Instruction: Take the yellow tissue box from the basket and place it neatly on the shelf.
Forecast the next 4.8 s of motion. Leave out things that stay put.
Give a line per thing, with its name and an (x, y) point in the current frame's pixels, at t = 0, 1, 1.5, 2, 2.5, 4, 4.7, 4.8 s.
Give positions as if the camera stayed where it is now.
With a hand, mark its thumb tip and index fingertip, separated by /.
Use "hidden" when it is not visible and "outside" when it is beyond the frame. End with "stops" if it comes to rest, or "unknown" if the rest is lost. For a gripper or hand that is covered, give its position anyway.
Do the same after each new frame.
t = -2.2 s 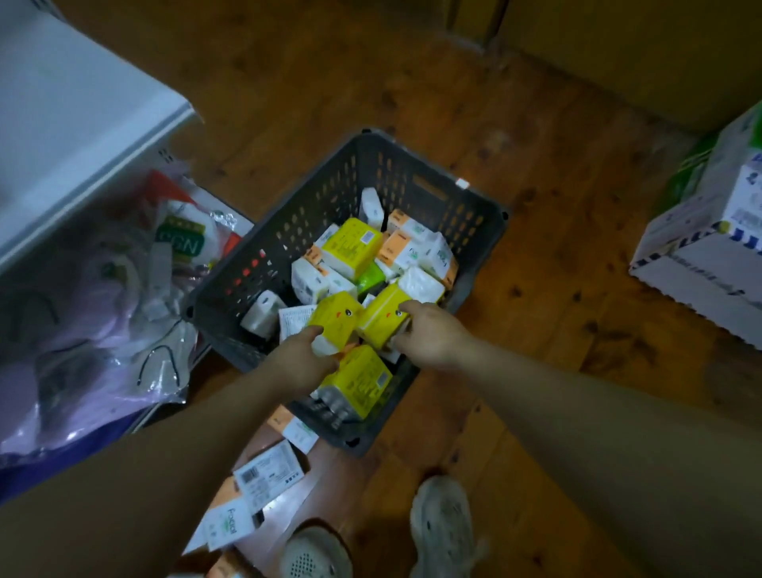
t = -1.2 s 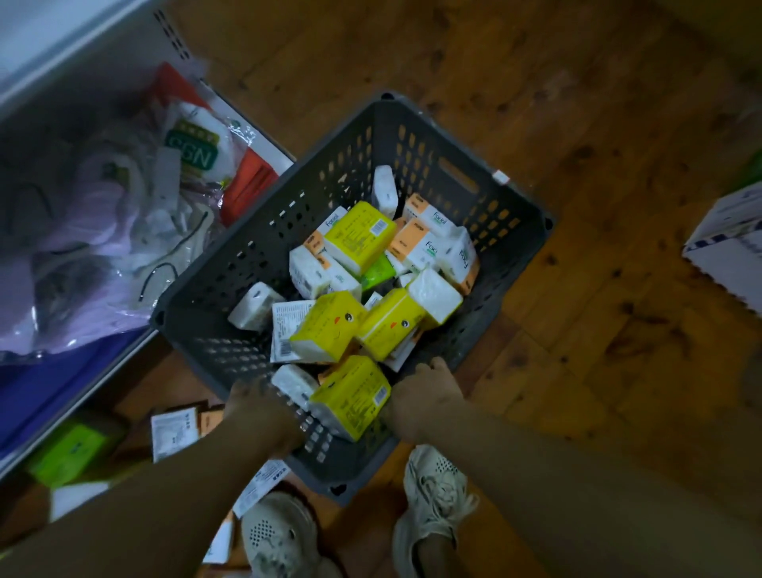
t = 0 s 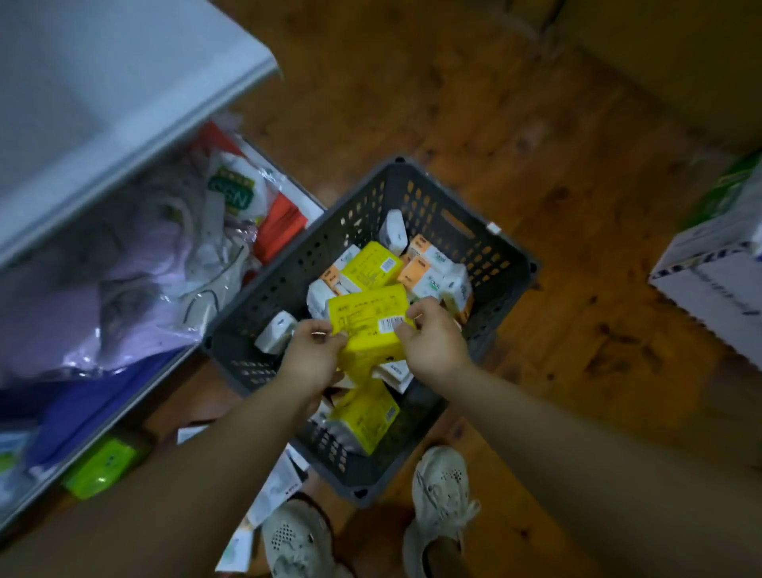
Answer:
yellow winking-face tissue pack: (369, 322) (19, 416) outside outside outside hidden hidden hidden
left hand: (343, 328)/(337, 329) outside outside outside outside (344, 445)/(322, 394) (335, 368)/(319, 349) (335, 360)/(318, 343)
right hand: (396, 317)/(404, 310) (10, 441)/(16, 330) outside outside outside (470, 389)/(474, 346) (376, 358)/(387, 332) (363, 364)/(375, 341)

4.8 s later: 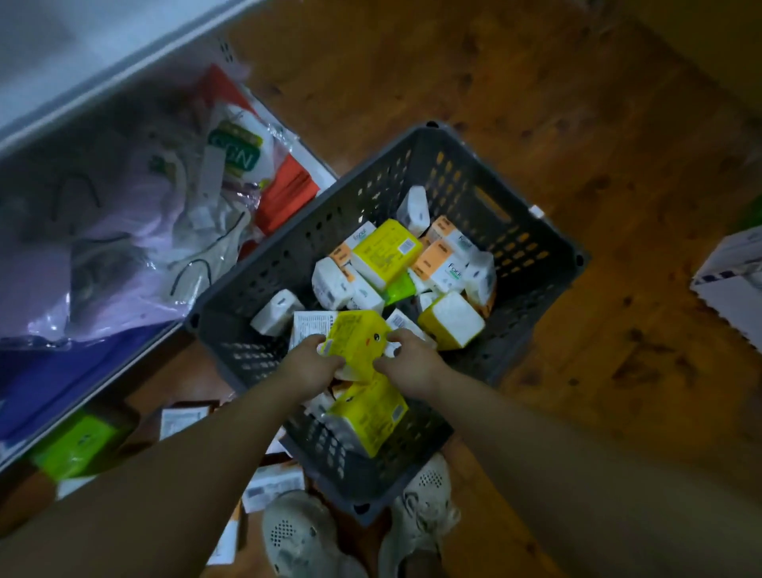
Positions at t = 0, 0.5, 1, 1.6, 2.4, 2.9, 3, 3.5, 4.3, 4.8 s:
yellow winking-face tissue pack: (356, 343) (354, 343) (332, 303) (220, 368) outside outside outside outside outside outside
left hand: (342, 350)/(322, 328) (357, 348)/(353, 359) (319, 329)/(308, 311) (67, 429)/(45, 385) unknown
right hand: (375, 357)/(388, 331) (357, 348)/(376, 333) (351, 330)/(375, 291) (133, 512)/(162, 359) unknown

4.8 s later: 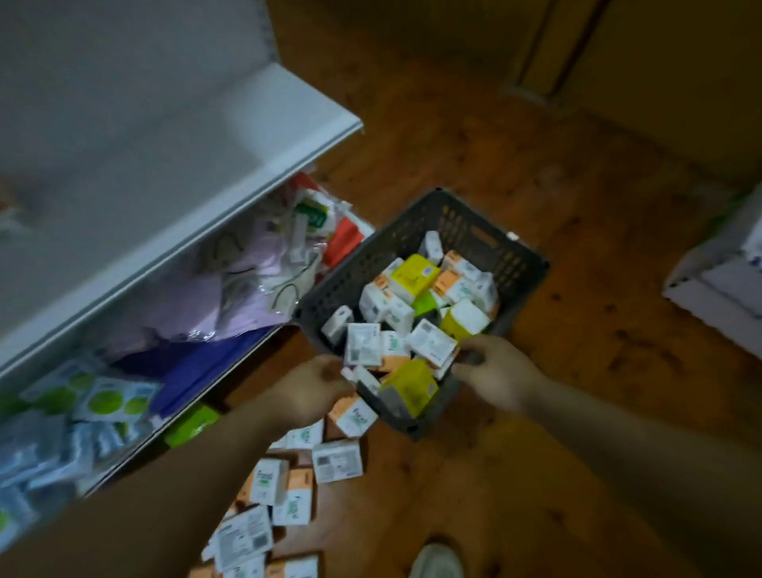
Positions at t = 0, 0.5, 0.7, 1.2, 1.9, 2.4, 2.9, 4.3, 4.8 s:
yellow winking-face tissue pack: (408, 387) (408, 387) (408, 387) (413, 387) (406, 304) (399, 276) (161, 350) outside outside
left hand: (358, 392)/(356, 382) (411, 359)/(394, 342) (404, 359)/(393, 346) (415, 387)/(402, 372) (397, 320)/(379, 280) (377, 284)/(364, 257) (109, 383)/(90, 373) outside (66, 469)/(67, 425)
right hand: (445, 362)/(455, 336) (478, 340)/(485, 322) (445, 339)/(453, 322) (418, 364)/(418, 368) (418, 290)/(428, 282) (418, 285)/(424, 261) (187, 357)/(179, 337) outside (257, 418)/(263, 373)

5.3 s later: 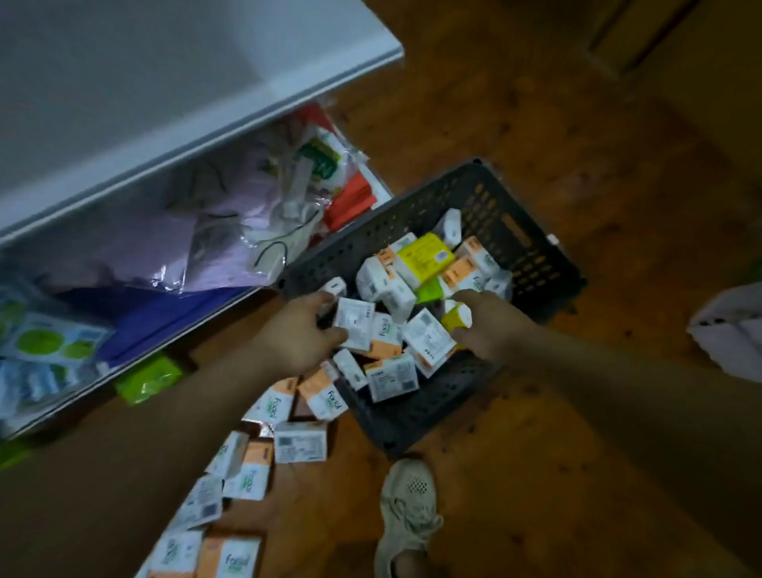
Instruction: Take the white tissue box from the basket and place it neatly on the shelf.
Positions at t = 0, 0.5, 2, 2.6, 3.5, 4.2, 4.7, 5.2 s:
white and orange Facial tissue pack: (396, 294) (396, 294) (68, 130) outside outside outside stops
white and orange Facial tissue pack: (427, 336) (427, 336) (427, 336) (427, 336) (427, 336) (427, 336) (427, 336) (412, 350)
left hand: (352, 332)/(337, 300) (381, 308)/(371, 278) (38, 160)/outside outside outside (278, 255)/(273, 209) (363, 316)/(363, 286) (369, 313)/(365, 296)
right hand: (450, 326)/(453, 291) (433, 313)/(442, 288) (118, 185)/(87, 91) outside outside (323, 234)/(333, 203) (398, 329)/(409, 298) (408, 331)/(407, 318)

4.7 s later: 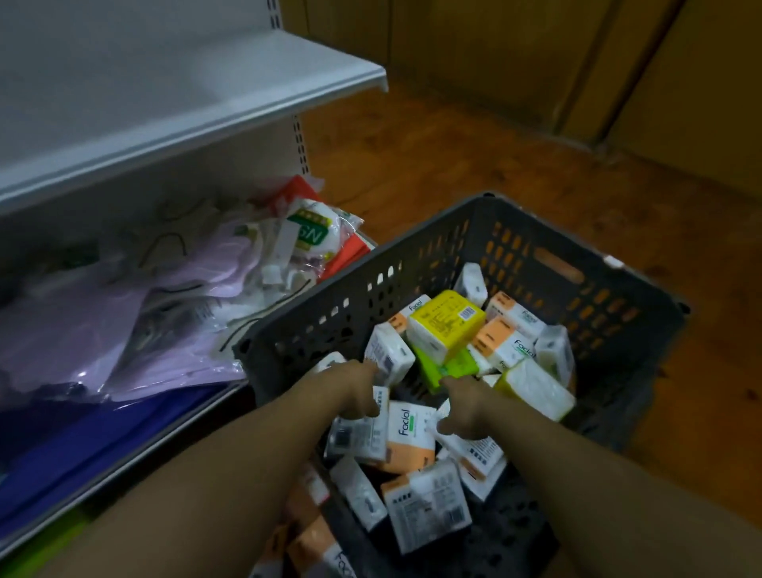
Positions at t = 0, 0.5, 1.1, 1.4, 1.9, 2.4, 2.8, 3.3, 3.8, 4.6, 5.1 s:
white and orange Facial tissue pack: (472, 446) (461, 454) (410, 323) (403, 275) (20, 132) outside outside outside stops
white and orange Facial tissue pack: (358, 429) (358, 429) (358, 429) (358, 429) (358, 429) (358, 429) (358, 429) (358, 429) (358, 429) (361, 417) (364, 401)
left hand: (379, 407)/(375, 365) (387, 402)/(379, 381) (398, 349)/(399, 325) (387, 310)/(378, 278) outside outside outside outside (209, 325)/(223, 284) (348, 438)/(346, 416) (354, 384)/(337, 370)
right hand: (433, 420)/(440, 374) (448, 425)/(443, 407) (431, 299)/(435, 306) (423, 287)/(438, 257) (109, 200)/(95, 99) outside outside outside (317, 303)/(318, 274) (363, 421)/(369, 412) (382, 397)/(378, 401)

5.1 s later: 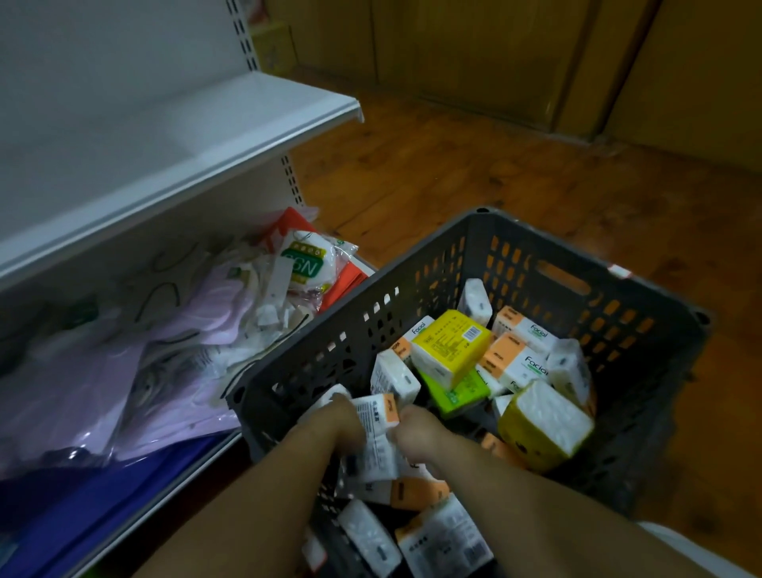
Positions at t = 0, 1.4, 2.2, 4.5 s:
white and orange Facial tissue pack: (371, 439) (82, 269) outside hidden
white and orange Facial tissue pack: (443, 540) hidden hidden (428, 463)
left hand: (361, 421)/(343, 405) (51, 313)/(7, 254) outside (424, 484)/(418, 447)
right hand: (391, 432)/(387, 437) (157, 315)/(127, 223) outside (449, 462)/(435, 436)

